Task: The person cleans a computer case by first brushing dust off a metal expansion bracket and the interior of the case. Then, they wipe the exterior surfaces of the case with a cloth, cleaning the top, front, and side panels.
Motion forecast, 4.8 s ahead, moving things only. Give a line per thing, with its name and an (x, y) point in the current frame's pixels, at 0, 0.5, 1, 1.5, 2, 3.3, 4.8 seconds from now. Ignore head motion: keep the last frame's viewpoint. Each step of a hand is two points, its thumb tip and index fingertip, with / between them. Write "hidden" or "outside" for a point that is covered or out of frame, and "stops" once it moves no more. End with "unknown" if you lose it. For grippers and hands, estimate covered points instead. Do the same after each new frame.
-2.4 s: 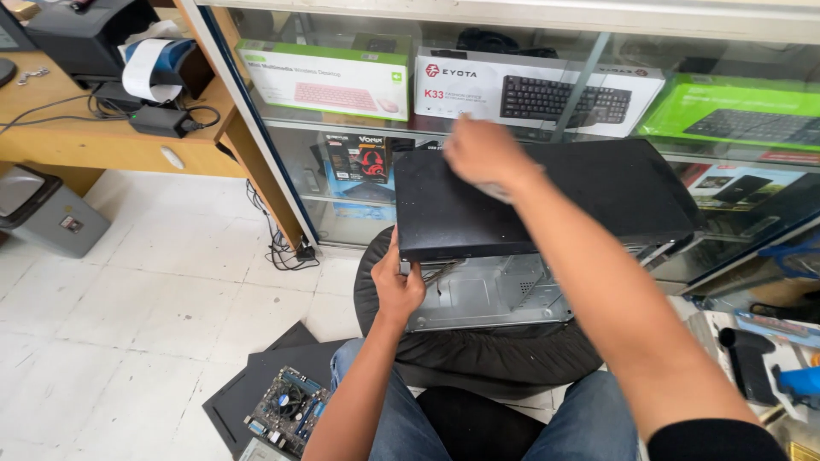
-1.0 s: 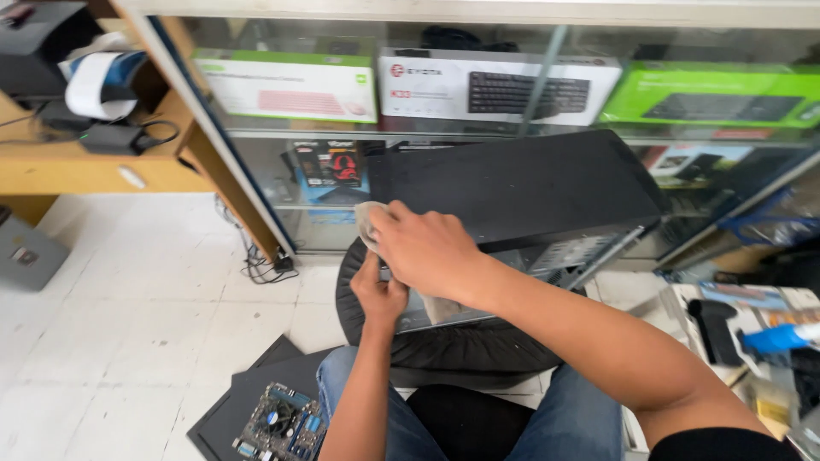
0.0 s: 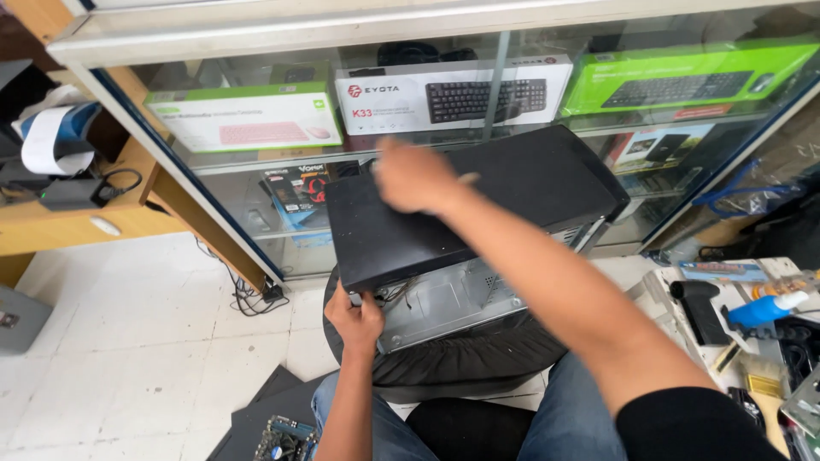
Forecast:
black computer case: (468, 233) (459, 238) (461, 240) (461, 240) (462, 235) (454, 235) (413, 255)
beige cleaning cloth: (429, 179) (425, 208) (591, 169) (637, 240) (566, 328) (639, 254) (589, 248)
left hand: (354, 288)/(353, 265) (346, 294)/(356, 278) (347, 299)/(357, 296) (343, 298)/(354, 308) (351, 287)/(358, 296) (345, 292)/(349, 304) (282, 262)/(282, 249)
right hand: (390, 180)/(394, 166) (442, 221)/(442, 213) (566, 124)/(570, 122) (637, 225)/(640, 208) (566, 313)/(571, 297) (659, 259)/(684, 234) (592, 246)/(598, 212)

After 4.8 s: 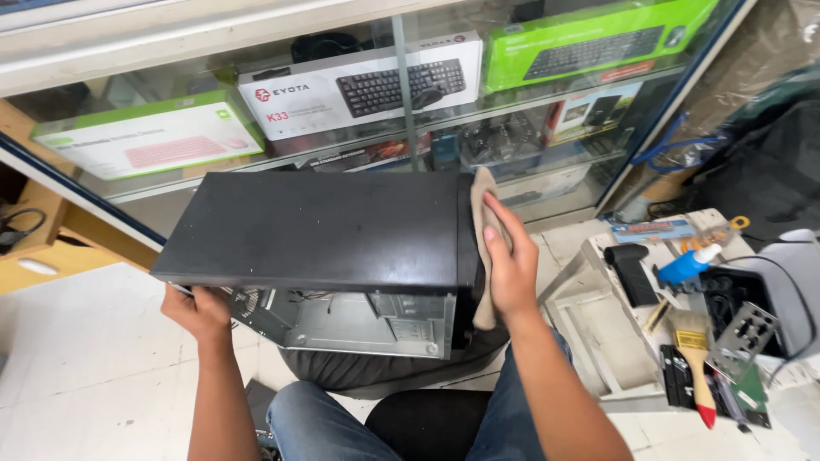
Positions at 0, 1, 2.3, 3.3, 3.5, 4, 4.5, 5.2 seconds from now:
black computer case: (336, 256) (329, 271) (400, 243) (378, 235) (376, 241) (381, 247) (379, 247) (379, 256)
beige cleaning cloth: (484, 230) (457, 232) (501, 333) (387, 336) (361, 375) (469, 321) (362, 419) (427, 365)
left hand: (190, 284)/(188, 271) (200, 292)/(151, 278) (354, 246)/(344, 227) (308, 238)/(312, 223) (307, 244)/(316, 232) (312, 237)/(318, 222) (310, 238)/(319, 227) (306, 242)/(320, 238)
right hand: (486, 228)/(489, 193) (450, 265)/(445, 242) (545, 274)/(531, 257) (385, 371)/(382, 348) (375, 402)/(359, 389) (452, 340)/(476, 316) (388, 431)/(372, 410) (422, 384)/(426, 361)

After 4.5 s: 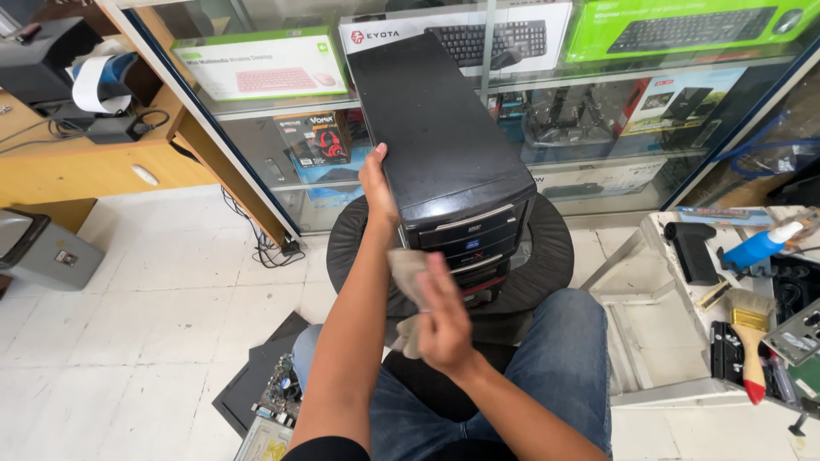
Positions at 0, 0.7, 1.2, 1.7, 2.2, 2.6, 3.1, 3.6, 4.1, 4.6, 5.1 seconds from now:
beige cleaning cloth: (409, 284) (470, 268) (443, 280) (505, 287) (425, 316) (511, 297) (518, 205) (509, 277) (515, 279) (505, 281) (489, 287)
right hand: (429, 303)/(419, 275) (462, 287)/(470, 260) (449, 299)/(440, 289) (514, 284)/(531, 253) (427, 317)/(432, 282) (518, 287)/(523, 265) (519, 228)/(517, 200) (512, 282)/(510, 263) (517, 284)/(514, 272) (502, 273)/(509, 264) (485, 273)/(495, 271)

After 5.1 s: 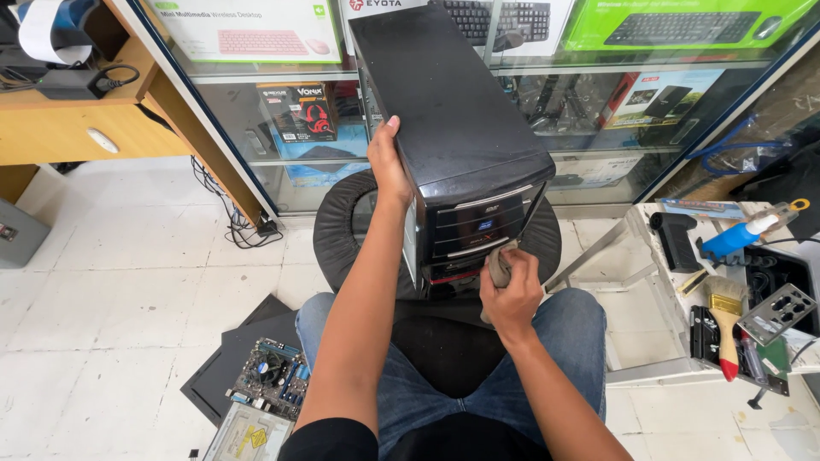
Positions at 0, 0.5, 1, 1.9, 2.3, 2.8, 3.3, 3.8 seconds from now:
beige cleaning cloth: (496, 269) (439, 283) (514, 266) (453, 288) (520, 265) (503, 272) (474, 280) (436, 284)
right hand: (492, 255)/(503, 253) (432, 279)/(436, 276) (513, 255)/(518, 249) (444, 274)/(448, 268) (517, 247)/(522, 246) (500, 255)/(510, 249) (473, 267)/(476, 263) (431, 274)/(430, 272)

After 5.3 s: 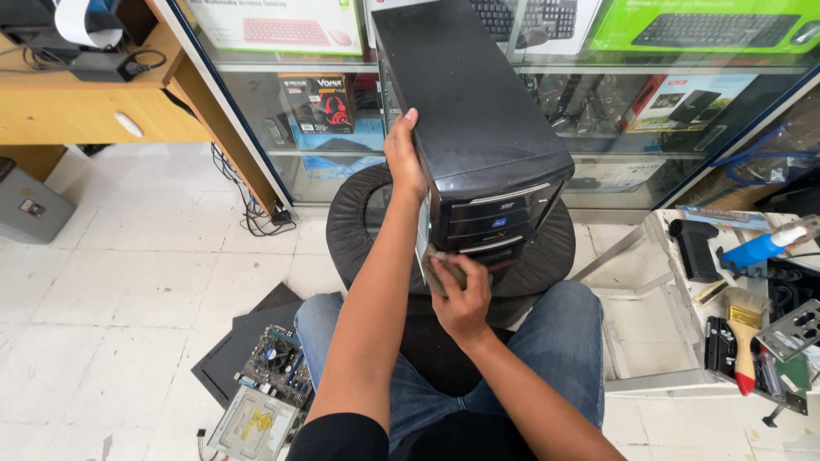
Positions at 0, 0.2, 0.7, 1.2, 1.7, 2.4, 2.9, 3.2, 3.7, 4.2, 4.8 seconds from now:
beige cleaning cloth: (442, 270) (433, 285) (455, 223) (437, 281) (431, 281) (435, 278) (428, 282) (430, 276) (442, 300) (436, 309) (481, 314)
right hand: (436, 270)/(434, 261) (435, 280)/(434, 269) (456, 227)/(464, 204) (437, 282)/(438, 262) (432, 289)/(441, 262) (434, 278)/(441, 257) (429, 286)/(436, 258) (434, 290)/(434, 264) (447, 290)/(448, 271) (435, 305)/(431, 294) (496, 297)/(509, 287)

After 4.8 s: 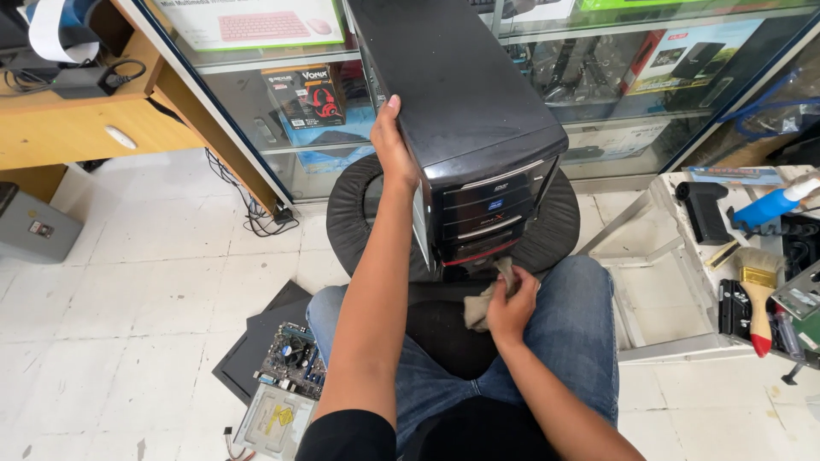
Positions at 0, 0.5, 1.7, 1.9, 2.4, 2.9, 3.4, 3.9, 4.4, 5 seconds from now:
beige cleaning cloth: (488, 297) (439, 299) (464, 310) (524, 270) (430, 290) (507, 247) (476, 273) (467, 270) (499, 281) (513, 247)
right hand: (502, 278)/(514, 268) (438, 295)/(432, 275) (478, 290)/(483, 282) (549, 261)/(560, 264) (429, 284)/(446, 278) (507, 266)/(513, 241) (480, 267)/(480, 248) (464, 269)/(466, 249) (515, 277)/(528, 260) (511, 261)/(515, 240)

